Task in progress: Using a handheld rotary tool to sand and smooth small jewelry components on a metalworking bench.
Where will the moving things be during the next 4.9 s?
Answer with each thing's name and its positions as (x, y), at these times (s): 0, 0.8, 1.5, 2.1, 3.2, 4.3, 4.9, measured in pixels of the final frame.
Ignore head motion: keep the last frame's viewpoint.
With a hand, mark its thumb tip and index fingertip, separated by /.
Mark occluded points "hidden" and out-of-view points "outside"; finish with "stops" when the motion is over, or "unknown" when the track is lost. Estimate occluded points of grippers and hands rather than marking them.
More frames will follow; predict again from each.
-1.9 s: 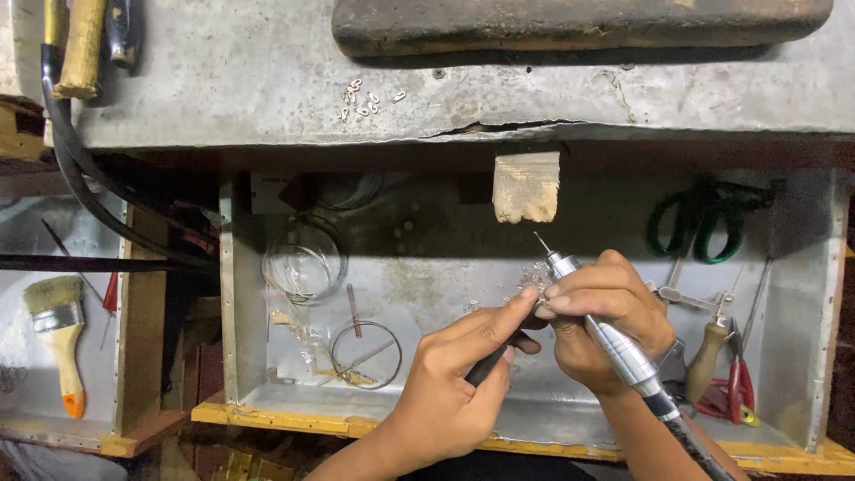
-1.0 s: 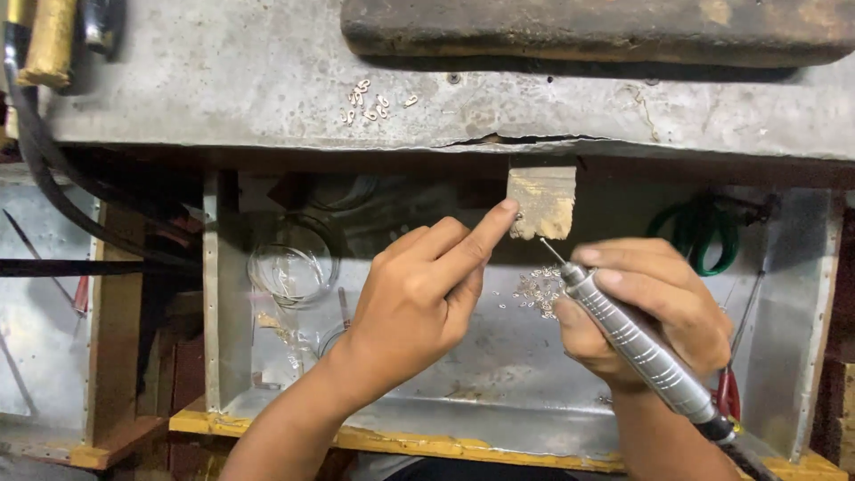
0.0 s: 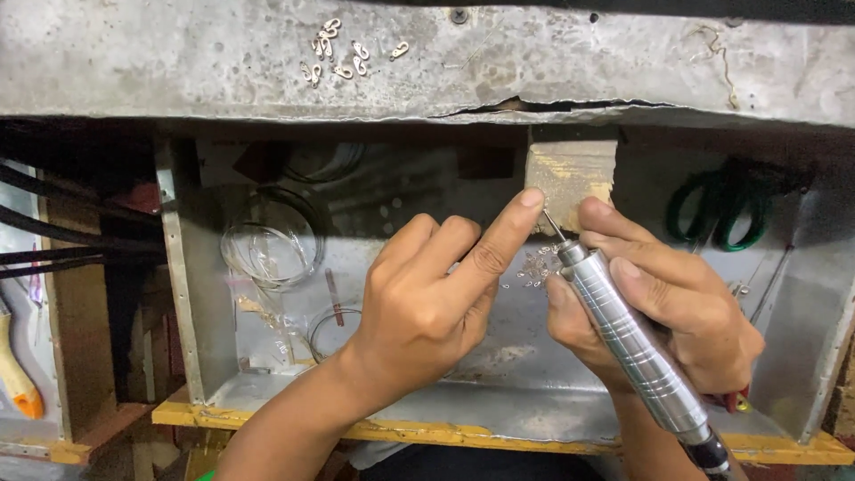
silver rotary tool handpiece: (631, 341) (632, 341) (634, 340) (635, 340) (642, 342) (692, 367) (712, 392)
dark needle-nose pliers: hidden hidden hidden hidden hidden (310, 189) (411, 271)
small silver clasp: (542, 208) (544, 209) (545, 209) (543, 209) (543, 210) (341, 70) hidden
left hand: (478, 243)/(527, 198) (480, 239)/(528, 201) (480, 240)/(530, 201) (481, 239)/(528, 201) (481, 237)/(530, 199) (329, 202)/(319, 67) (423, 292)/(424, 286)
right hand: (540, 283)/(617, 276) (547, 266)/(611, 273) (548, 254)/(615, 270) (550, 250)/(617, 267) (550, 241)/(619, 274) (602, 309)/(665, 307) (651, 346)/(682, 325)

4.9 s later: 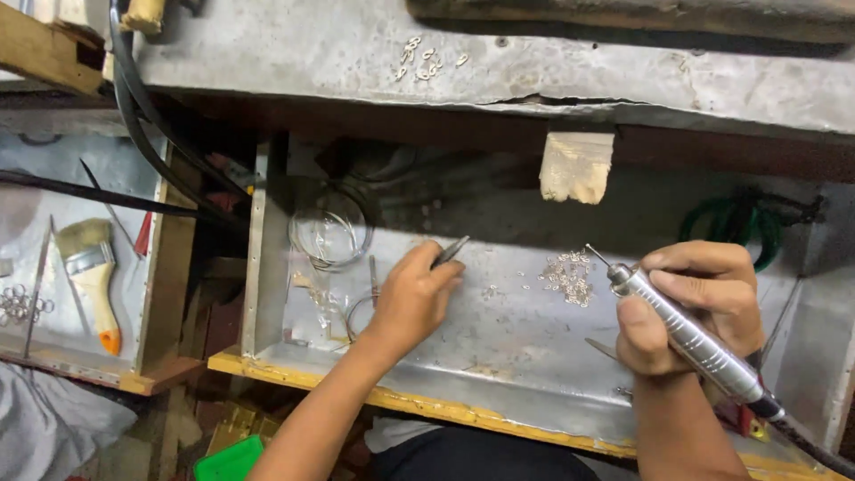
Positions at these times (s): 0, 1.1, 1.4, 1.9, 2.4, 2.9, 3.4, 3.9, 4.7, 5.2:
silver rotary tool handpiece: (687, 334) (592, 325) (579, 330) (622, 320) (644, 327) (645, 324) (662, 329) (631, 275) (623, 277) (622, 277)
dark needle-nose pliers: (445, 257) (443, 241) (462, 286) (477, 299) (521, 328) (511, 332) hidden hidden hidden hidden
small silver clasp: hidden hidden hidden hidden (577, 269) (577, 267) (552, 190) (556, 175) stops
left hand: (453, 276)/(455, 270) (464, 266)/(464, 268) (509, 294)/(501, 271) (497, 299)/(494, 209) (525, 313)/(567, 268) (515, 306)/(573, 264) (523, 234)/(542, 184) (509, 209)/(545, 163) stops
right hand: (638, 295)/(665, 283) (525, 291)/(525, 294) (511, 307)/(516, 297) (555, 271)/(568, 274) (581, 271)/(590, 275) (571, 271)/(585, 274) (610, 311)/(639, 278) (561, 242)/(618, 220) (557, 233)/(607, 223) (556, 230)/(606, 222)

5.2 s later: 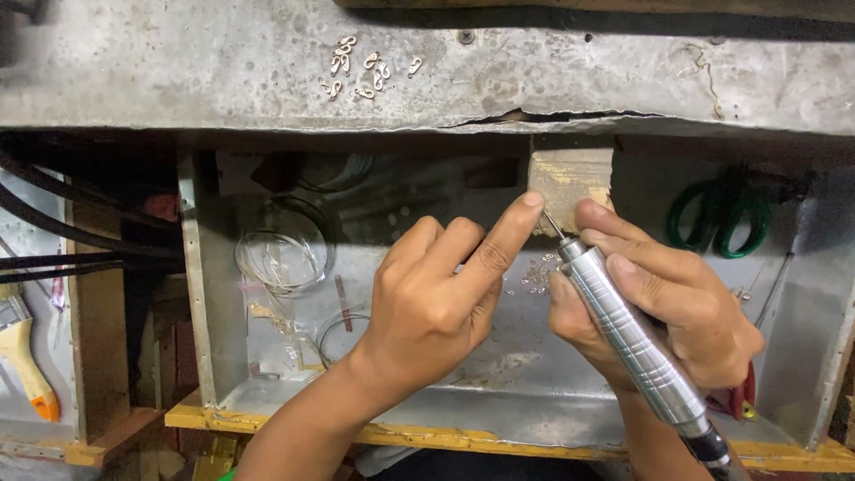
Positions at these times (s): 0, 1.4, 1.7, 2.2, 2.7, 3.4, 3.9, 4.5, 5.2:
silver rotary tool handpiece: (632, 334) (639, 334) (661, 335) (655, 335) (639, 332) (634, 332) (638, 335) (629, 374) (618, 405)
dark needle-nose pliers: hidden hidden hidden hidden hidden hidden hidden (387, 258) (417, 229)
left hand: (482, 241)/(530, 201) (478, 242)/(532, 197) (468, 260)/(537, 197) (472, 239)/(555, 185) (480, 228)/(542, 186) (492, 225)/(539, 187) (484, 227)/(532, 186) (419, 232)/(414, 199) (418, 230)/(440, 202)
right hand: (546, 269)/(608, 268) (553, 260)/(618, 263) (555, 270)/(634, 262) (556, 266)/(634, 265) (550, 267)/(616, 263) (558, 285)/(617, 262) (551, 262)/(625, 263) (539, 322)/(585, 311) (568, 403)/(559, 333)

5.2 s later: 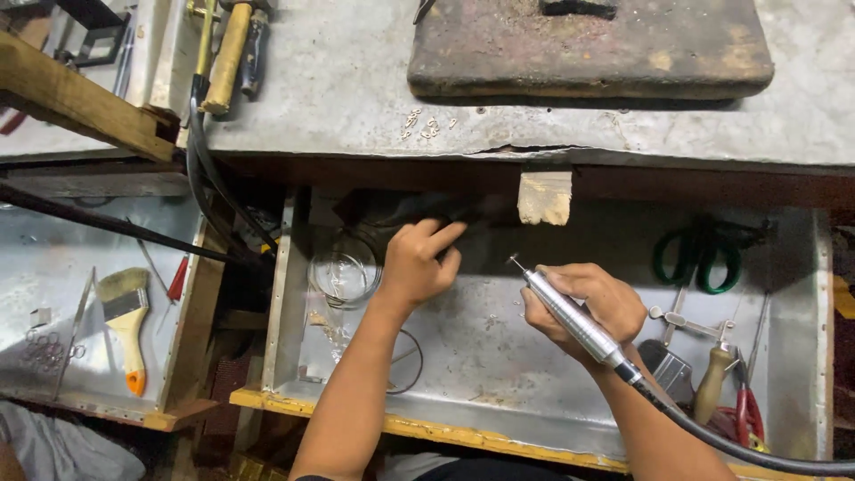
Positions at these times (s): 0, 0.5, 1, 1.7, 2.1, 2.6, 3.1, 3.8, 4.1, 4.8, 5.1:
silver rotary tool handpiece: (574, 318) (599, 353) (620, 367) (618, 357) (600, 344) (584, 335) (584, 334) (582, 338) (583, 340) (580, 340) (591, 341)
dark needle-nose pliers: (448, 224) hidden hidden hidden (427, 237) stops
left hand: (448, 246)/(465, 225) (431, 254)/(425, 257) (426, 250)/(419, 259) (477, 226)/(493, 216) (506, 257)/(512, 231) (513, 265)/(518, 240) (514, 267)/(521, 244) (515, 271)/(520, 254) (516, 272)/(519, 260) (508, 268)/(513, 266) (474, 216)/(470, 215)
right hand: (535, 301)/(539, 284) (560, 343)/(557, 305) (577, 367)/(572, 317) (582, 349)/(570, 305) (579, 327)/(567, 290) (563, 329)/(552, 277) (554, 323)/(552, 276) (554, 326)/(554, 282) (552, 311)/(562, 285) (543, 305)/(558, 284) (562, 322)/(565, 295)

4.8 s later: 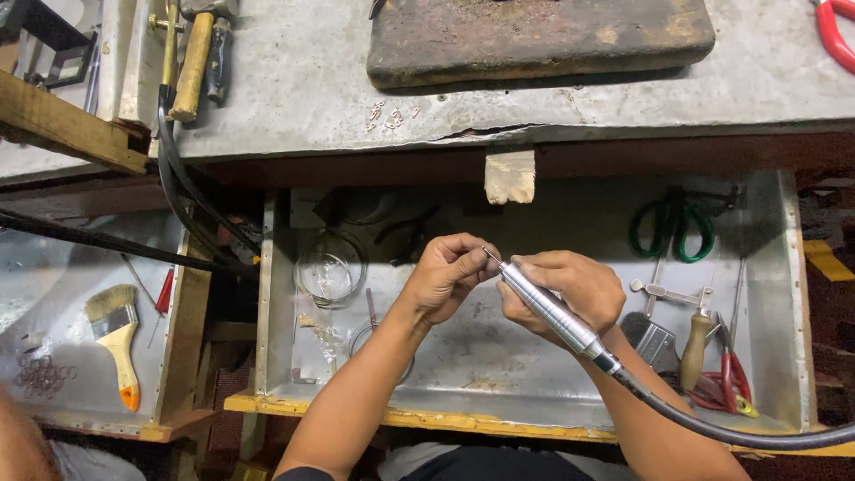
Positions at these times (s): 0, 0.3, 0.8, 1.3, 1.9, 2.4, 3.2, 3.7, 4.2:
silver rotary tool handpiece: (550, 309) (562, 310) (571, 305) (596, 293) (590, 294) (640, 276) (580, 287) (539, 286) (546, 290)
small silver clasp: hidden hidden hidden hidden (364, 117) hidden hidden (492, 261) (494, 270)
left hand: (487, 252)/(492, 249) (445, 201)/(441, 200) (406, 110)/(367, 71) (426, 112)/(374, 95) (361, 116)/(361, 111) (467, 232)/(479, 218) (468, 245)/(472, 241) (489, 255)/(490, 260) (494, 266)/(493, 270)
right hand: (512, 279)/(526, 257) (532, 293)/(536, 269) (529, 265)/(547, 268) (551, 248)/(572, 254) (547, 247)/(568, 255) (601, 233)/(632, 237) (534, 255)/(556, 251) (501, 262)/(498, 264) (499, 267)/(499, 271)

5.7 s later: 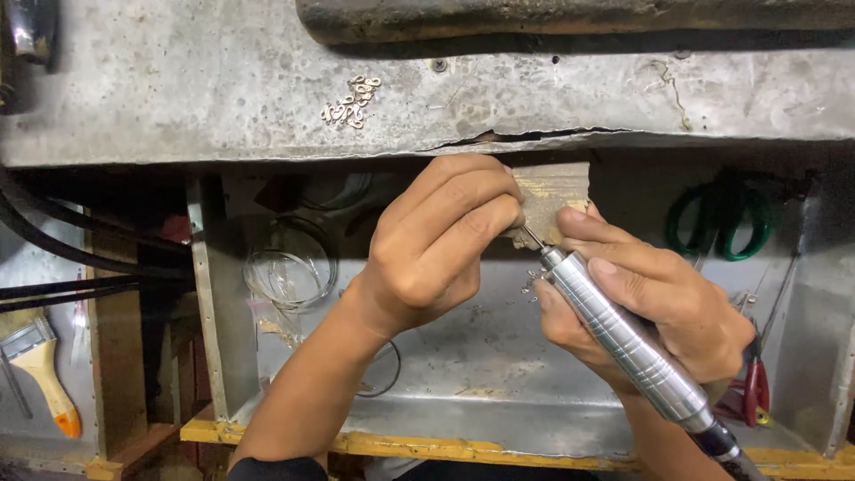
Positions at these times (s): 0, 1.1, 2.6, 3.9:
silver rotary tool handpiece: (625, 337) (623, 338) (626, 337) (669, 354)
small silver clasp: (521, 224) (525, 227) (532, 225) (309, 133)
left hand: (497, 212)/(507, 210) (501, 210)/(511, 213) (502, 214)/(515, 216) (298, 148)/(306, 149)
right hand: (545, 295)/(600, 267) (534, 278)/(595, 266) (555, 237)/(564, 240) (577, 304)/(628, 292)

